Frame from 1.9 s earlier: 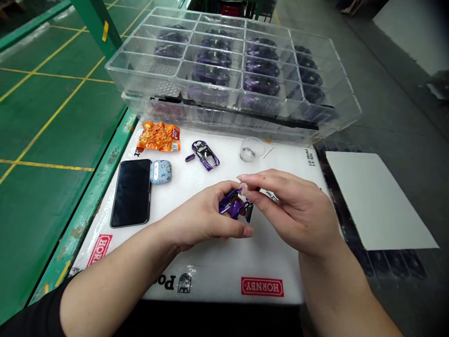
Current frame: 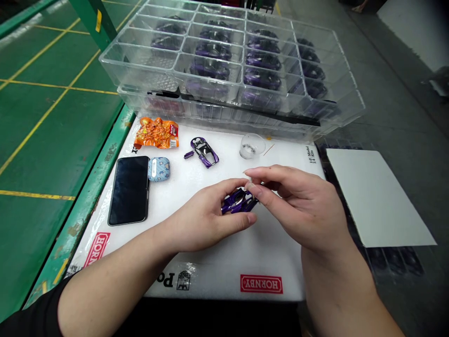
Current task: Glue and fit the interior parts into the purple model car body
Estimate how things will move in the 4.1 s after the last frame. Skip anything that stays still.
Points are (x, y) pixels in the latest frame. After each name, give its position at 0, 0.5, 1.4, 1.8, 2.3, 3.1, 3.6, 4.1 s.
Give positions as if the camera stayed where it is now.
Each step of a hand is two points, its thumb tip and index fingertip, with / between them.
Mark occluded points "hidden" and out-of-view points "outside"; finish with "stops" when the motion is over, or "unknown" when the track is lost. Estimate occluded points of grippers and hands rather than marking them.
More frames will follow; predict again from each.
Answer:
purple model car body: (239, 200) (242, 199) (244, 200) (244, 199) (244, 199) (241, 199) (239, 181) (250, 186)
left hand: (259, 218)/(261, 196) (262, 214)/(266, 195) (263, 211)/(272, 193) (265, 210)/(271, 194) (263, 209)/(271, 196) (265, 218)/(259, 180) (246, 206)/(245, 170) (249, 208)/(260, 170)
right hand: (251, 187)/(242, 174) (252, 186)/(245, 171) (253, 186)/(247, 172) (254, 186)/(247, 172) (254, 186)/(247, 172) (257, 183)/(251, 176) (253, 194)/(247, 199) (261, 181)/(257, 153)

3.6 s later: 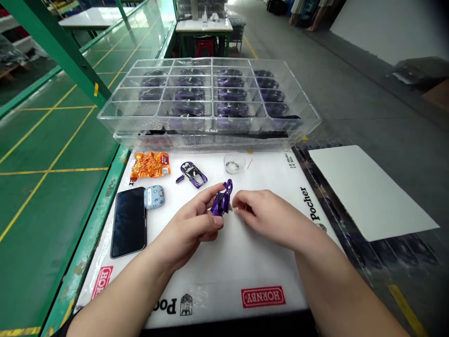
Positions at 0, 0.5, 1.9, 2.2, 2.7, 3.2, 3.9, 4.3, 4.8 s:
purple model car body: (222, 199) (228, 204) (225, 210) (227, 205) (229, 201) (230, 200) (243, 222) (247, 231) (245, 226)
left hand: (228, 222)/(228, 188) (228, 223)/(235, 188) (214, 203)/(242, 192) (223, 210)/(226, 186) (222, 211)/(223, 194) (232, 218)/(220, 192) (236, 246)/(231, 206) (240, 257)/(234, 211) (237, 253)/(231, 209)
right hand: (241, 208)/(236, 213) (236, 198)/(230, 175) (238, 188)/(231, 190) (241, 187)/(236, 189) (243, 182)/(238, 186) (247, 187)/(238, 182) (256, 263)/(241, 205) (261, 291)/(243, 213) (265, 288)/(241, 205)

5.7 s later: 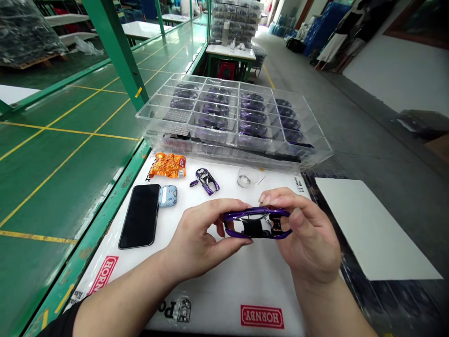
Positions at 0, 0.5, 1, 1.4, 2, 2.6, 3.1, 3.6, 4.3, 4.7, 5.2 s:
purple model car body: (257, 223) (255, 217) (254, 215) (254, 215) (252, 213) (250, 209) (247, 208) (246, 207) (245, 210) (244, 210) (248, 213)
left hand: (254, 243)/(247, 209) (248, 242)/(243, 203) (247, 243)/(242, 202) (246, 241)/(241, 202) (250, 237)/(241, 203) (252, 230)/(242, 206) (251, 226)/(239, 204) (247, 221)/(238, 205) (246, 226)/(233, 200) (247, 224)/(234, 198) (254, 234)/(240, 201)
right hand: (292, 213)/(276, 207) (283, 223)/(272, 194) (259, 239)/(269, 188) (258, 233)/(269, 191) (261, 222)/(267, 187) (254, 223)/(264, 186) (261, 216)/(261, 185) (262, 211)/(259, 186) (253, 212)/(249, 189) (258, 209)/(253, 187) (240, 222)/(245, 190)

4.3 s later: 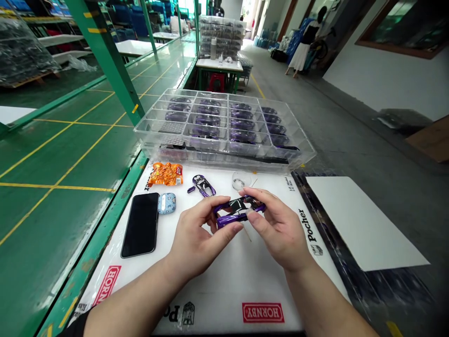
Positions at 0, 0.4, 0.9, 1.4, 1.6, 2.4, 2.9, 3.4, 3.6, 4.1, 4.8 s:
left hand: (240, 225)/(228, 202) (241, 223)/(229, 201) (248, 231)/(234, 203) (243, 230)/(231, 200) (239, 233)/(228, 197) (240, 236)/(228, 197) (238, 225)/(226, 195) (243, 220)/(234, 206) (248, 227)/(240, 212) (241, 215)/(235, 213) (240, 224)/(236, 217)
right hand: (246, 212)/(241, 191) (250, 209)/(244, 189) (235, 222)/(238, 193) (240, 222)/(243, 193) (242, 223)/(248, 191) (242, 223)/(246, 192) (247, 217)/(250, 187) (251, 208)/(250, 189) (252, 207)/(249, 189) (249, 206)/(247, 200) (251, 217)/(259, 187)

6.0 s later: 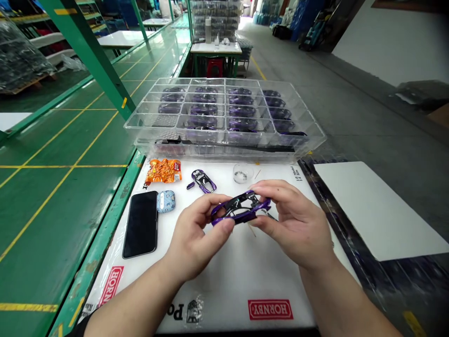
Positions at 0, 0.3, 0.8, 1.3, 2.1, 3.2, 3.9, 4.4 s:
purple model car body: (241, 208) (247, 206) (248, 207) (229, 190) (235, 192) stops
left hand: (235, 219)/(233, 205) (235, 205)/(240, 220) (238, 211)/(242, 221) (227, 204)/(214, 186) (230, 211)/(221, 192) (233, 212)/(218, 195) stops
right hand: (248, 220)/(254, 192) (246, 209)/(250, 197) (247, 212)/(252, 199) (252, 193)/(251, 193) (242, 209)/(237, 210) stops

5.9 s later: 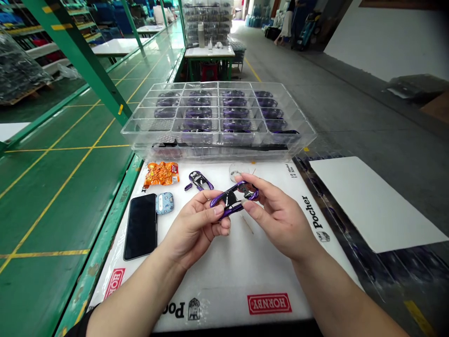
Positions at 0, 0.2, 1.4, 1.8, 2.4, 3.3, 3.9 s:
purple model car body: (234, 198) (234, 199) (231, 201) (228, 202) (232, 201) (239, 209) (238, 215)
left hand: (229, 209)/(221, 195) (228, 209)/(221, 197) (235, 219)/(223, 194) (238, 219)/(222, 194) (237, 219)/(226, 193) (246, 224)/(242, 211) (240, 222)/(244, 219)
right hand: (242, 203)/(239, 176) (242, 203)/(239, 179) (240, 210)/(237, 180) (237, 210)/(234, 184) (244, 211)/(245, 179) (244, 200)/(236, 182) (242, 209)/(237, 184)

